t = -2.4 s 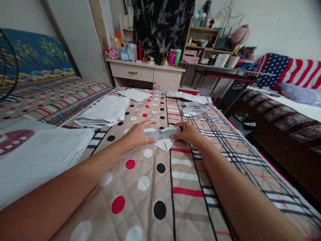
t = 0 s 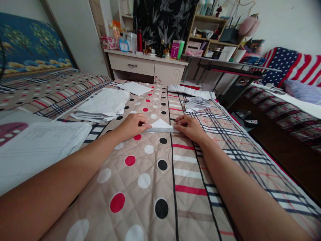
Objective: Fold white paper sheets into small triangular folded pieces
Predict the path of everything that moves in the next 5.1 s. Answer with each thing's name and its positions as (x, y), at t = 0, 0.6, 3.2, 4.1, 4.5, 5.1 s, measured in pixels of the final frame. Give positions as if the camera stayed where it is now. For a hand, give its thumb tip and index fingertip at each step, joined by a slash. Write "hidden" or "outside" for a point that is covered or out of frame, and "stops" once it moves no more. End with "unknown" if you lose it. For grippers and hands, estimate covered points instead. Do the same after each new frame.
white folded paper: (160, 126) (160, 126) (158, 125) (157, 123) (157, 124) (165, 120)
right hand: (174, 126)/(177, 130) (174, 129)/(179, 130) (155, 126)/(160, 120) (170, 126)/(165, 128) (169, 126)/(168, 131) (170, 122)/(167, 115)

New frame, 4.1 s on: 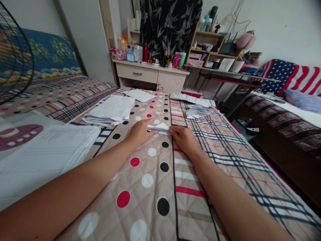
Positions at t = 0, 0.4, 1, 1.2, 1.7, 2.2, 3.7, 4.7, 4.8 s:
white folded paper: (160, 129) (160, 130) (167, 125) (167, 128) (167, 126) (166, 130) (165, 136) (164, 144) (164, 144)
left hand: (157, 131)/(156, 119) (151, 121)/(151, 111) (154, 123)/(162, 115) (158, 131)/(169, 127) (165, 136)/(164, 130) (158, 135)/(164, 136) (159, 128)/(161, 129) (166, 133)/(162, 133) (166, 134)/(162, 133)
right hand: (171, 131)/(167, 133) (171, 131)/(169, 136) (171, 128)/(169, 121) (171, 130)/(170, 119) (174, 129)/(169, 118) (179, 135)/(164, 133) (165, 128)/(169, 136) (165, 131)/(167, 137) (164, 130)/(166, 136)

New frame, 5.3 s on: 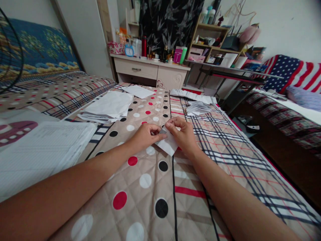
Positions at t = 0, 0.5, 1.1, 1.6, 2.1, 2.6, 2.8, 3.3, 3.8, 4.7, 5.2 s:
white folded paper: (168, 141) (165, 124) (165, 126) (163, 136) (163, 132) (164, 135) (165, 135) (164, 135) (164, 136) (164, 135) (165, 140)
left hand: (169, 137)/(163, 140) (161, 129)/(156, 125) (155, 122)/(159, 122) (164, 126)/(163, 127) (160, 132)/(162, 120) (161, 133)/(165, 123) (160, 132)/(165, 123) (161, 129)/(161, 129) (159, 127)/(160, 129) (164, 130)/(158, 120) (162, 128)/(161, 135)
right hand: (167, 122)/(167, 129) (173, 117)/(166, 122) (169, 123)/(174, 119) (165, 126)/(170, 129) (167, 127)/(172, 130) (164, 126)/(168, 129) (163, 126)/(167, 129) (163, 127)/(166, 129) (163, 129)/(167, 132) (168, 121)/(167, 131) (167, 122)/(172, 133)

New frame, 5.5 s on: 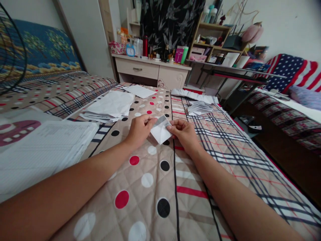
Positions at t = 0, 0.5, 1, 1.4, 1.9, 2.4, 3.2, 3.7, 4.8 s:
left hand: (157, 120)/(157, 123) (161, 126)/(160, 130) (158, 133)/(160, 127) (156, 132)/(158, 133) (152, 132)/(158, 137) (151, 132)/(156, 138) (162, 139)/(156, 136) (162, 143)/(158, 124) (152, 130)/(156, 135)
right hand: (166, 126)/(169, 126) (168, 128)/(170, 130) (168, 134)/(169, 127) (171, 135)/(166, 134) (174, 138)/(165, 140) (174, 138)/(169, 140) (165, 139)/(173, 137) (166, 139)/(172, 133) (177, 135)/(169, 136)

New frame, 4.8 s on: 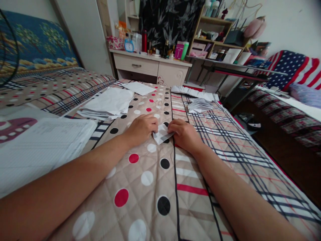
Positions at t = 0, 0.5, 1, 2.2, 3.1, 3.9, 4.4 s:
white folded paper: (162, 134) (162, 129) (161, 128) (164, 129) (161, 122) (162, 123) (160, 120)
left hand: (152, 128)/(156, 133) (155, 133)/(158, 136) (157, 130)/(158, 126) (165, 130)/(161, 132) (162, 127)/(159, 133) (163, 128)/(158, 134) (161, 125)/(158, 131)
right hand: (177, 132)/(168, 134) (167, 136)/(166, 137) (167, 130)/(169, 130) (166, 124)/(168, 132) (165, 127)/(169, 130) (161, 130)/(166, 133) (165, 125)/(168, 131)

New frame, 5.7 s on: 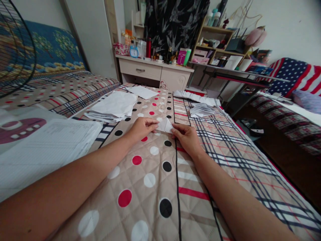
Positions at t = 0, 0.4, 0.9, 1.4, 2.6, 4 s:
white folded paper: (165, 126) (166, 128) (165, 128) (166, 133) (165, 129) (167, 133)
left hand: (159, 126)/(161, 123) (156, 126)/(163, 124) (163, 128)/(163, 126) (163, 127)/(160, 131) (167, 135)/(161, 134) (166, 129)/(167, 131)
right hand: (171, 129)/(168, 125) (175, 127)/(174, 126) (171, 127)/(169, 131) (168, 131)/(168, 139) (170, 126)/(171, 134) (170, 128)/(171, 134)

